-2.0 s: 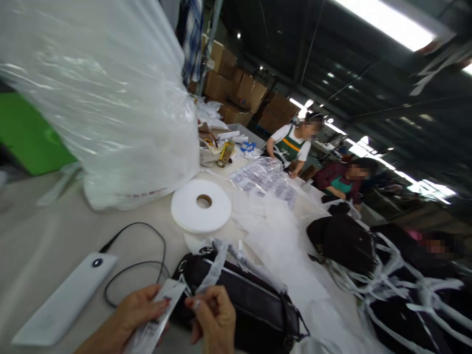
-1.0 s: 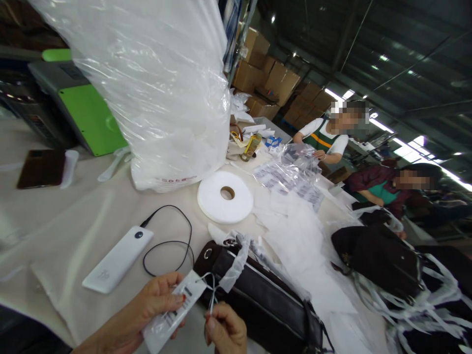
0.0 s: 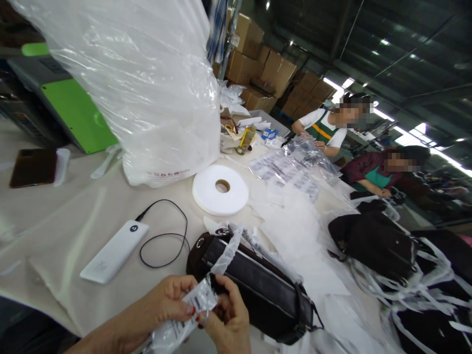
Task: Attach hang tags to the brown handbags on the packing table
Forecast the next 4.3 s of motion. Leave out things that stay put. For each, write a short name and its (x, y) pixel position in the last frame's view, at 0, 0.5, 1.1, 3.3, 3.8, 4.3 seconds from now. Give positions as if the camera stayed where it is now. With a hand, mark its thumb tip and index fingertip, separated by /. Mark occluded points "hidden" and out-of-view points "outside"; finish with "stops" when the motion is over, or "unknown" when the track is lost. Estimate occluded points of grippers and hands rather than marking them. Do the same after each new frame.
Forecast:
dark brown handbag with wrapped handles: (252, 285) (252, 285) (252, 285) (253, 293) (254, 298) (261, 296)
white hang tag in plastic sleeve: (181, 317) (184, 314) (199, 292) hidden outside (248, 322)
left hand: (201, 315)/(201, 307) (202, 314)/(208, 305) (201, 270)/(207, 275) (219, 298)/(210, 317) (201, 299)/(200, 313) (216, 278)/(218, 272)
right hand: (198, 313)/(215, 281) (192, 308)/(208, 301) (215, 285)/(212, 303) unknown

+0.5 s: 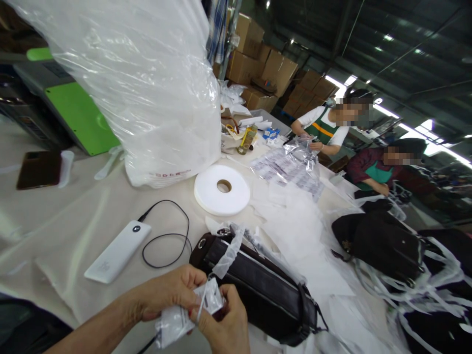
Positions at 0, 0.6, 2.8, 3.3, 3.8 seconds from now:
dark brown handbag with wrapped handles: (257, 288) (257, 288) (255, 293) (256, 299) (264, 296)
white hang tag in plastic sleeve: (186, 314) (201, 291) hidden outside (250, 323)
left hand: (204, 313)/(209, 305) (203, 269)/(208, 275) (221, 298)/(211, 317) (203, 299)/(202, 313) (218, 277)/(220, 271)
right hand: (194, 308)/(210, 301) (216, 285)/(214, 303) unknown

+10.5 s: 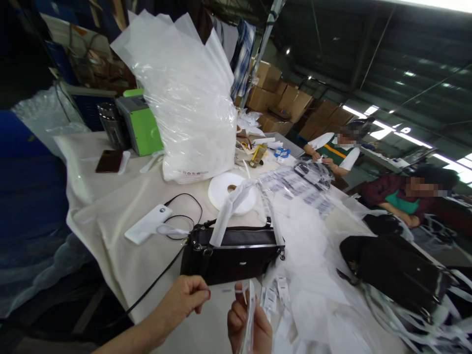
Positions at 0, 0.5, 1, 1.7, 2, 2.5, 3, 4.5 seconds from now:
white hang tag in plastic sleeve: (249, 317) hidden hidden (199, 300) (193, 294) (189, 291) (195, 285) hidden
left hand: (210, 291)/(207, 301) (191, 306)/(197, 313) (188, 278)/(194, 285) (215, 242)/(213, 245) (210, 245)/(213, 248) (201, 244)/(206, 250) (194, 242)/(194, 250) (191, 250)/(188, 262)
right hand: (253, 299)/(247, 291) (205, 325)/(218, 294) (203, 288)/(197, 290) (217, 265)/(213, 274) (210, 257)/(207, 268) (207, 254)/(206, 265) (206, 263)/(209, 257) (190, 270)/(191, 280)

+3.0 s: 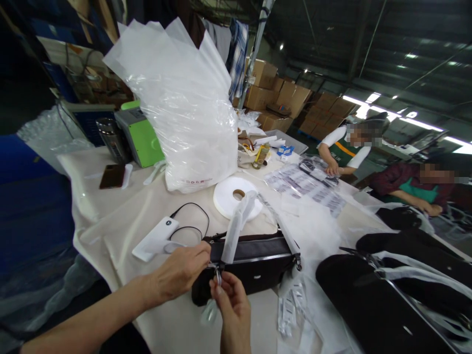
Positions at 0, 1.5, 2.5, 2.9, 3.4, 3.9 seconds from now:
white hang tag in plastic sleeve: (209, 312) hidden (196, 325) (203, 322) (201, 297) (192, 299)
left hand: (204, 261)/(205, 269) (201, 272)/(199, 285) (197, 294)/(194, 301) (194, 325)/(192, 332) outside/(202, 346) (184, 323)/(194, 315)
right hand: (219, 286)/(221, 276) (202, 294)/(204, 304) (200, 333)/(192, 314) (209, 317)/(207, 312) (205, 291)/(205, 293) (203, 310)/(194, 304)

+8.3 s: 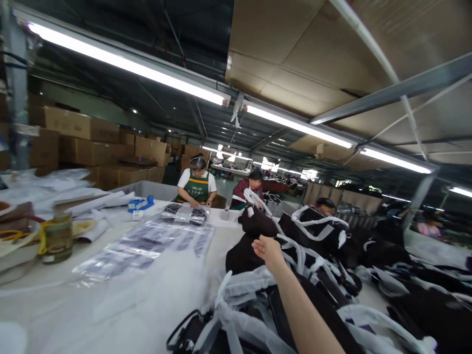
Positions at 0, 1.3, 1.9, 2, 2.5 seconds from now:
dark brown handbag with wrapped handles: (299, 310) (299, 310) (283, 328) (292, 326) (301, 324)
right hand: (260, 233)/(257, 235) outside (312, 313)/(322, 349) (342, 307)/(350, 344) unknown

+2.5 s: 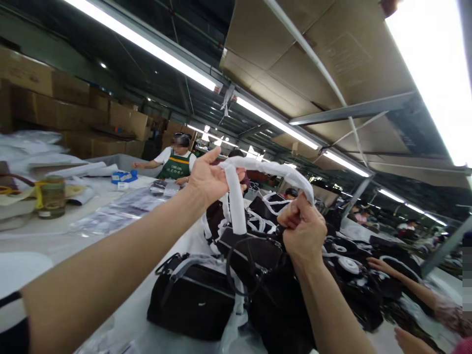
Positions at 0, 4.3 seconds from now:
dark brown handbag with wrapped handles: (252, 258) outside

